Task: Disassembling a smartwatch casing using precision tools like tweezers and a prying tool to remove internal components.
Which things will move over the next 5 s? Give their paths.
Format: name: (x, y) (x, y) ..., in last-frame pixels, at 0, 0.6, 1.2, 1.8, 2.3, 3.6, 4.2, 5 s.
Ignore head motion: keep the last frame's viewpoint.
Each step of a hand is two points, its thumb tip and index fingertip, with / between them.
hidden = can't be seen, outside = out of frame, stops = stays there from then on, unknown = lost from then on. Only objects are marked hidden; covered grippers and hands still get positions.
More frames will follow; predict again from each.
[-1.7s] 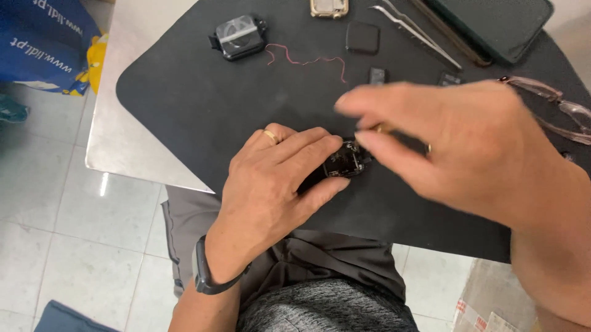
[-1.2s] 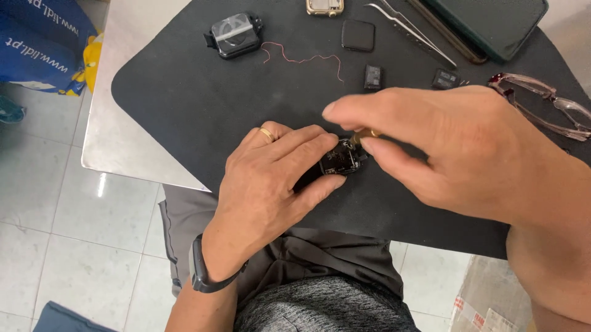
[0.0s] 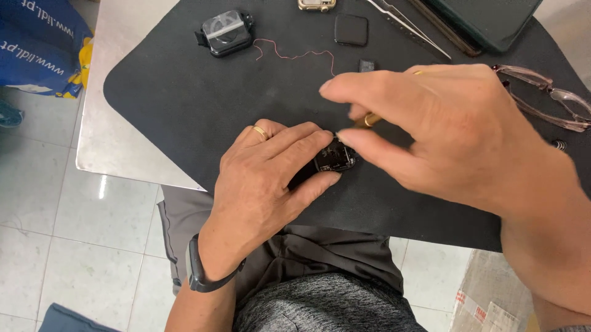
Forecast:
open black smartwatch casing: (333, 154) (335, 154) (335, 154) (326, 164) (325, 163) (333, 157) (336, 154) (328, 164)
gold precision screwdriver: (371, 118) (371, 118) (376, 122) (411, 114) (412, 114) (427, 123) (412, 130) hidden
right hand: (350, 112)/(337, 98) (350, 109)/(340, 95) (354, 109)/(344, 108) (344, 150)/(336, 143) (342, 152)/(335, 143) (368, 157)/(362, 161) (391, 147)/(354, 184) (364, 148)/(344, 162)

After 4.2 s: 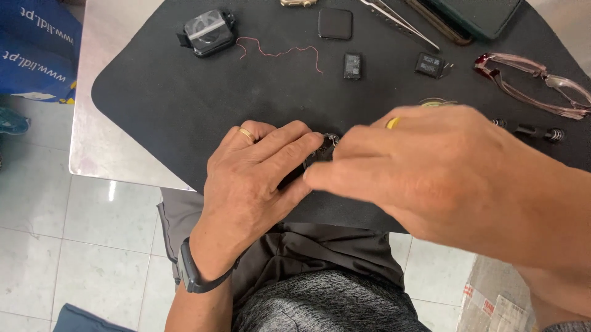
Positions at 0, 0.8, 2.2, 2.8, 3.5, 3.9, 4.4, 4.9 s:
open black smartwatch casing: (322, 151) (315, 162) (321, 150) (320, 151) (319, 153) (322, 162) (316, 160) (322, 144)
gold precision screwdriver: (391, 124) hidden hidden (387, 122) (396, 109) (401, 102) (397, 108) (394, 114)
left hand: (321, 162)/(316, 139) (323, 165)/(315, 140) (325, 162)/(320, 132) (320, 160)/(320, 133) (322, 162)/(319, 135) (322, 162)/(321, 124) (323, 160)/(318, 130) (326, 159)/(319, 129)
right hand: (370, 143)/(335, 182) (344, 145)/(325, 159) (355, 149)/(326, 162) (364, 148)/(319, 174) (348, 141)/(334, 154) (343, 142)/(323, 146) (347, 150)/(326, 155) (345, 145)/(321, 156)

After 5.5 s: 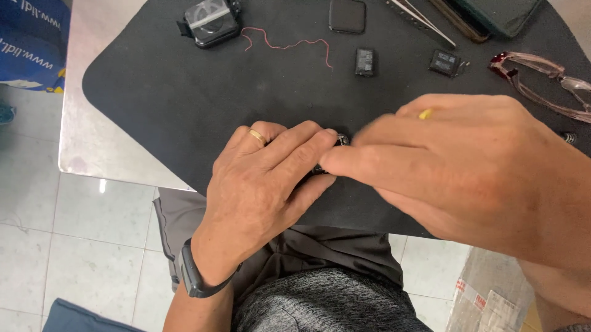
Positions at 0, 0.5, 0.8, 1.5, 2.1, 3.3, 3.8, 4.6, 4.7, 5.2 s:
open black smartwatch casing: (329, 150) (333, 156) (333, 150) (328, 155) (328, 153) (327, 168) (333, 150) (332, 146) (332, 149) (326, 160)
gold precision screwdriver: (422, 116) (413, 132) (412, 124) (412, 128) (410, 129) (421, 110) (406, 130) (409, 123) (409, 129) (415, 119)
right hand: (367, 146)/(342, 165) (391, 152)/(345, 184) (376, 142)/(348, 178) (376, 154)/(332, 179) (371, 160)/(329, 185) (356, 148)/(325, 154) (366, 153)/(323, 175) (370, 151)/(334, 172) (368, 154)/(328, 171) (365, 144)/(342, 166)

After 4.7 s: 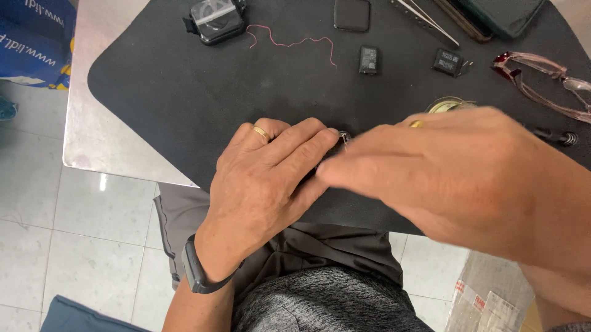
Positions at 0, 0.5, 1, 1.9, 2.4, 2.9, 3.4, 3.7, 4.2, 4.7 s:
open black smartwatch casing: (336, 146) (330, 156) (328, 155) (331, 150) (327, 165) (338, 142) (333, 161) (340, 142) (336, 153) (343, 156)
gold precision screwdriver: (414, 125) (420, 115) (410, 128) (410, 123) (421, 110) (416, 118) (432, 108) (424, 117) (392, 130) (366, 140)
left hand: (335, 161)/(331, 133) (338, 163)/(335, 126) (333, 161)/(330, 133) (331, 159)/(330, 136) (336, 164)/(327, 139) (340, 160)/(330, 137) (336, 163)/(327, 136) (340, 160)/(333, 134) (323, 164)/(335, 126) (317, 165)/(337, 132)
right hand: (373, 150)/(332, 166) (370, 140)/(347, 162) (380, 160)/(328, 179) (374, 153)/(326, 175) (355, 146)/(332, 150) (373, 139)/(348, 166) (361, 147)/(341, 144) (389, 138)/(347, 164) (391, 152)/(362, 142) (399, 142)/(365, 122)

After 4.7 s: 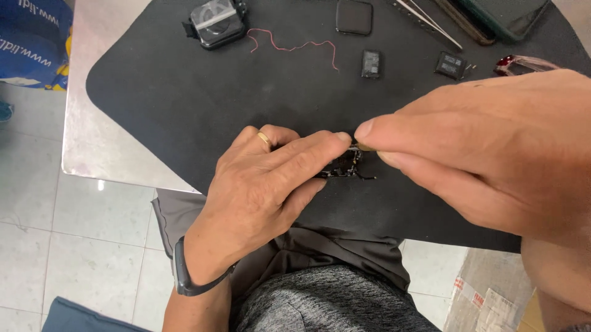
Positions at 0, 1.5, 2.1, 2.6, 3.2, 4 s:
open black smartwatch casing: (344, 162) (353, 182) (358, 189) (345, 172) (337, 167) (327, 160)
gold precision screwdriver: (367, 148) (425, 115) (425, 126) (442, 141) (427, 121) (429, 108)
left hand: (317, 170)/(337, 139) (322, 178)/(343, 176) (335, 187)/(348, 187) (324, 170)/(333, 172) (312, 157)/(322, 152) (312, 153)/(321, 147)
right hand: (400, 150)/(365, 130) (397, 104)/(364, 82) (389, 99)/(359, 86) (379, 112)/(353, 102) (359, 145)/(335, 159) (355, 138)/(336, 140)

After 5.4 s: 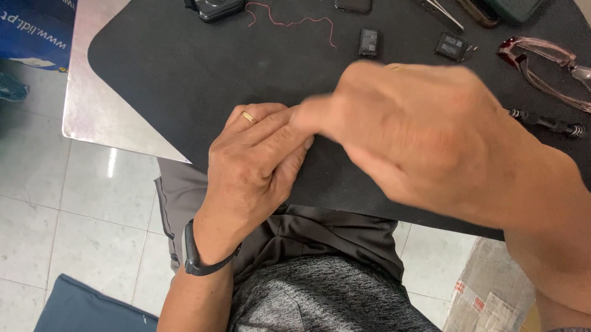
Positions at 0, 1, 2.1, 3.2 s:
left hand: (310, 131)/(318, 116) (299, 133)/(316, 116) stops
right hand: (346, 104)/(307, 116) (343, 108)/(304, 120) (345, 95)/(319, 107) (345, 99)/(323, 107)

